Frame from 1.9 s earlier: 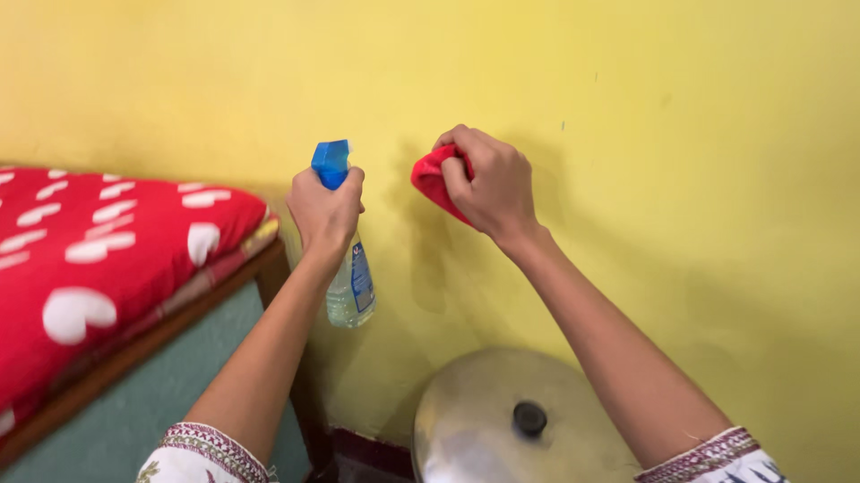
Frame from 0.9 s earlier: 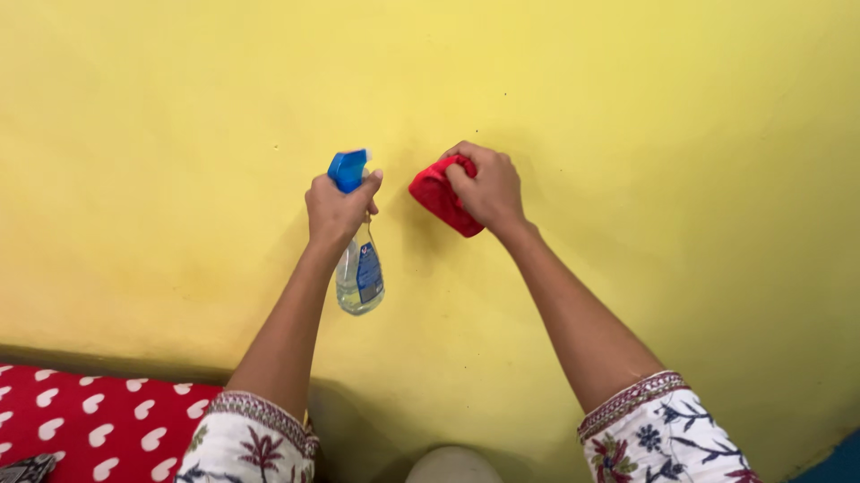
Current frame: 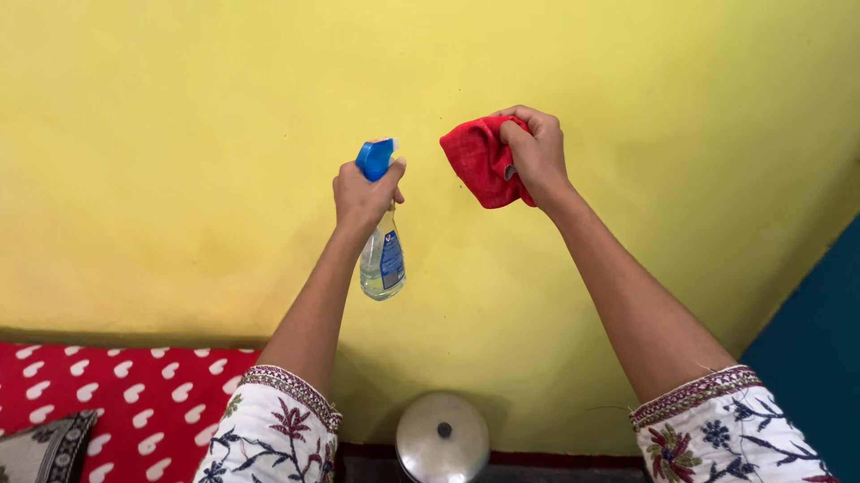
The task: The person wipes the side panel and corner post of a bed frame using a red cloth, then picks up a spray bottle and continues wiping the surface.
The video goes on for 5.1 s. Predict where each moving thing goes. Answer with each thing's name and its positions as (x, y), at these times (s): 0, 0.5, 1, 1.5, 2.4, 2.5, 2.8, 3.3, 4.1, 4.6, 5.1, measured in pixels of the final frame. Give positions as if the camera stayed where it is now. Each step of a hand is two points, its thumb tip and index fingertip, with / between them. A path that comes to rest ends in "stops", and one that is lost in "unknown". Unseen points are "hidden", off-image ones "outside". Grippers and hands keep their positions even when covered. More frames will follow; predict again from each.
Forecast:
clear spray bottle with blue nozzle: (380, 223) (354, 251) (279, 291) (185, 337) (86, 383) (86, 385) (88, 402) outside outside outside outside
red cloth: (486, 161) (459, 182) (402, 234) (302, 273) (241, 299) (240, 300) (225, 304) (43, 348) outside outside outside
left hand: (402, 164)/(397, 182) (384, 175)/(377, 203) (313, 207)/(305, 240) (215, 241)/(212, 278) (113, 274)/(115, 315) (110, 276)/(113, 318) (111, 285)/(113, 330) outside outside outside outside
right hand: (507, 130)/(490, 133) (481, 141)/(456, 143) (425, 194)/(403, 191) (322, 228)/(304, 223) (248, 244)/(235, 236) (243, 244)/(234, 236) (235, 254)/(220, 248) (35, 299)/(33, 284) outside outside outside

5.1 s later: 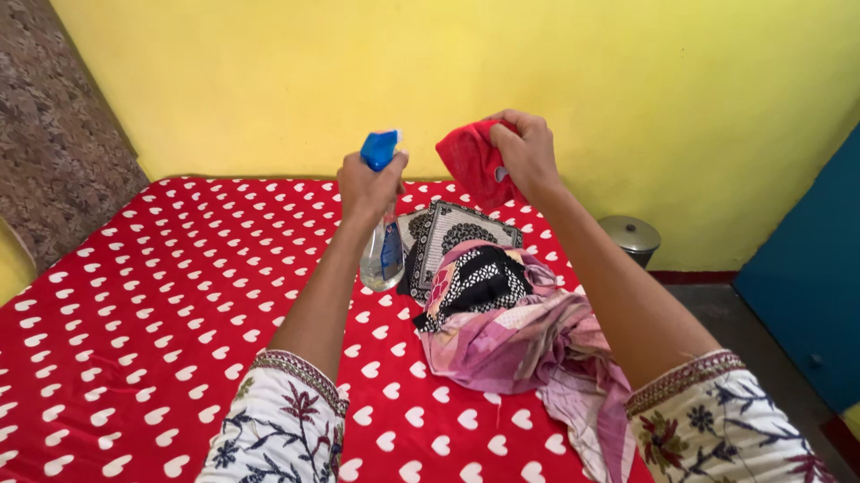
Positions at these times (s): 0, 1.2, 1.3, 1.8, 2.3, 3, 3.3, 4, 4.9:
clear spray bottle with blue nozzle: (382, 215) (439, 398) (438, 422) outside outside outside outside outside outside
red cloth: (478, 161) (535, 292) (528, 311) (480, 399) (451, 472) outside outside outside outside
left hand: (403, 154)/(397, 177) (465, 281)/(461, 292) (466, 301)/(461, 309) (443, 411)/(442, 412) outside outside outside outside outside
right hand: (496, 131)/(481, 130) (563, 268)/(545, 264) (553, 287)/(538, 282) (501, 385)/(492, 389) (478, 463)/(465, 465) outside outside outside outside

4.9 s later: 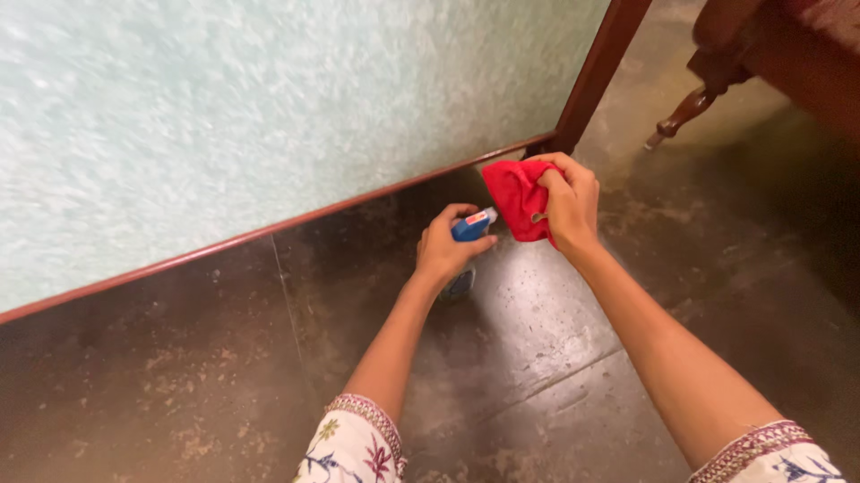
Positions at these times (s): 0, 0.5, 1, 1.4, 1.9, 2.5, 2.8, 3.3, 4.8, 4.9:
clear spray bottle with blue nozzle: (462, 258) (444, 254) stops
red cloth: (520, 199) (519, 91) outside outside outside outside outside outside outside outside
left hand: (494, 241)/(473, 212) (404, 134)/(379, 95) outside outside (75, 41)/outside (107, 85)/outside (110, 89)/outside (108, 84)/outside (123, 98)/outside (122, 95)/outside
right hand: (546, 172)/(528, 166) (553, 67)/(537, 51) outside outside outside outside outside (135, 15)/outside outside outside

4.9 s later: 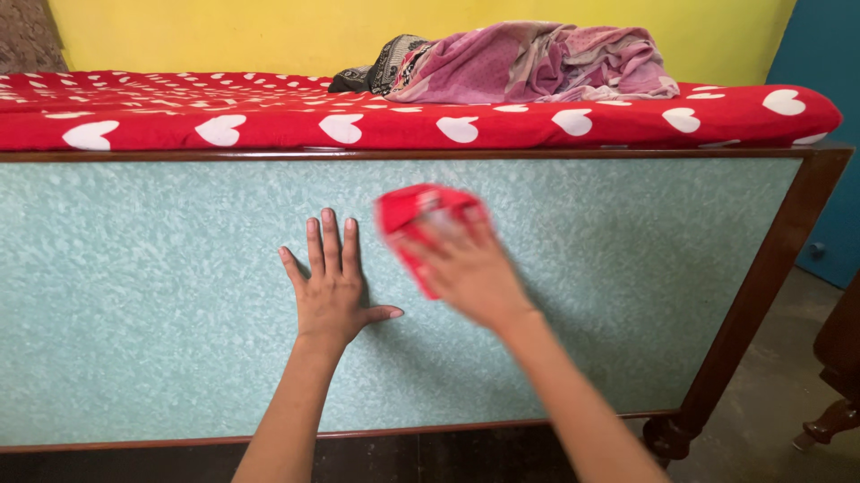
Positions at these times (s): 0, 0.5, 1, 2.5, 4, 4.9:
red cloth: (431, 233) (650, 214) (519, 214) (670, 231) (610, 226) (746, 196)
left hand: (398, 318)/(344, 222) (399, 319)/(340, 223) (400, 319)/(342, 223) (394, 317)/(337, 222) (511, 259)/(524, 212) (509, 263)/(515, 221)
right hand: (426, 268)/(405, 231) (602, 234)/(639, 197) (494, 254)/(488, 208) (631, 257)/(654, 209) (621, 274)/(569, 243) (703, 222)/(743, 182)

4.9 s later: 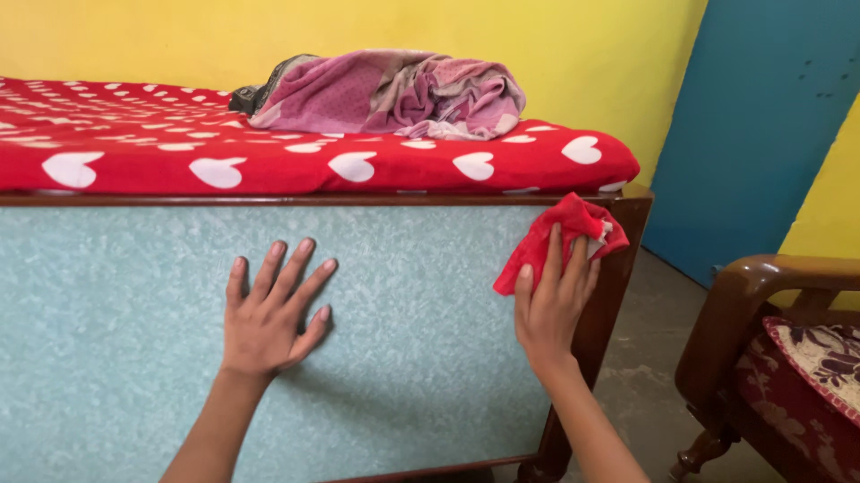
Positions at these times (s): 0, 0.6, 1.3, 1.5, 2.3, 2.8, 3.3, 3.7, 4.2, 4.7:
red cloth: (563, 244) (380, 264) (478, 235) (432, 238) (392, 257) (554, 239) (471, 254) (504, 245) (557, 251) (397, 282)
left hand: (326, 305)/(330, 260) (350, 303)/(325, 252) (328, 306)/(288, 254) (323, 306)/(285, 256) (326, 305)/(288, 254) (326, 307)/(286, 258) (327, 309)/(286, 260) (328, 310)/(285, 259) (325, 310)/(286, 259) (324, 304)/(285, 260)
right hand: (526, 268)/(560, 230) (365, 306)/(343, 266) (440, 262)/(454, 219) (410, 272)/(401, 230) (379, 299)/(358, 256) (505, 261)/(542, 220) (451, 287)/(447, 244) (457, 274)/(486, 232) (516, 279)/(545, 236) (380, 325)/(374, 269)

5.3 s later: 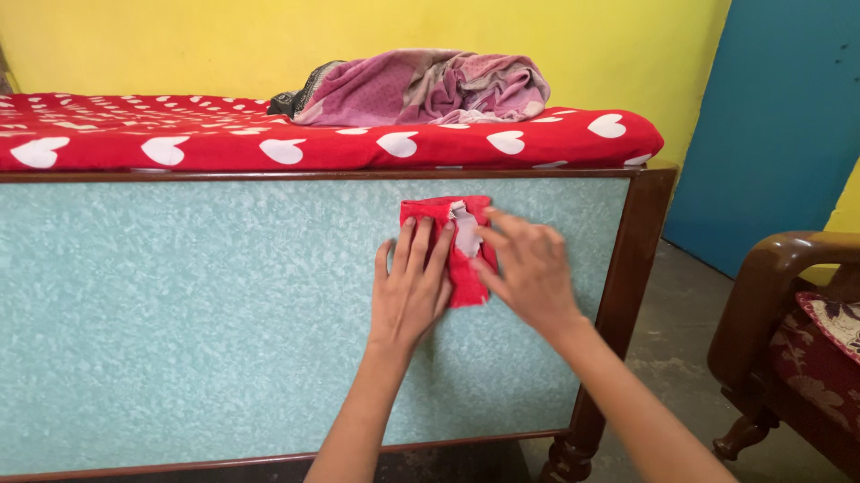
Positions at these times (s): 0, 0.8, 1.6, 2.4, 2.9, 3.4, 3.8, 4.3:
red cloth: (447, 248) (578, 229) (401, 246) (323, 244) (493, 228) (424, 234) (266, 235) (578, 213)
left hand: (442, 275)/(445, 227) (590, 251)/(608, 204) (427, 280)/(417, 227) (348, 275)/(338, 220) (507, 258)/(512, 206) (439, 268)/(437, 214) (294, 266)/(293, 215) (578, 245)/(598, 197)
right hand: (480, 263)/(484, 226) (608, 251)/(645, 214) (618, 255)/(649, 217) (613, 253)/(645, 217) stops

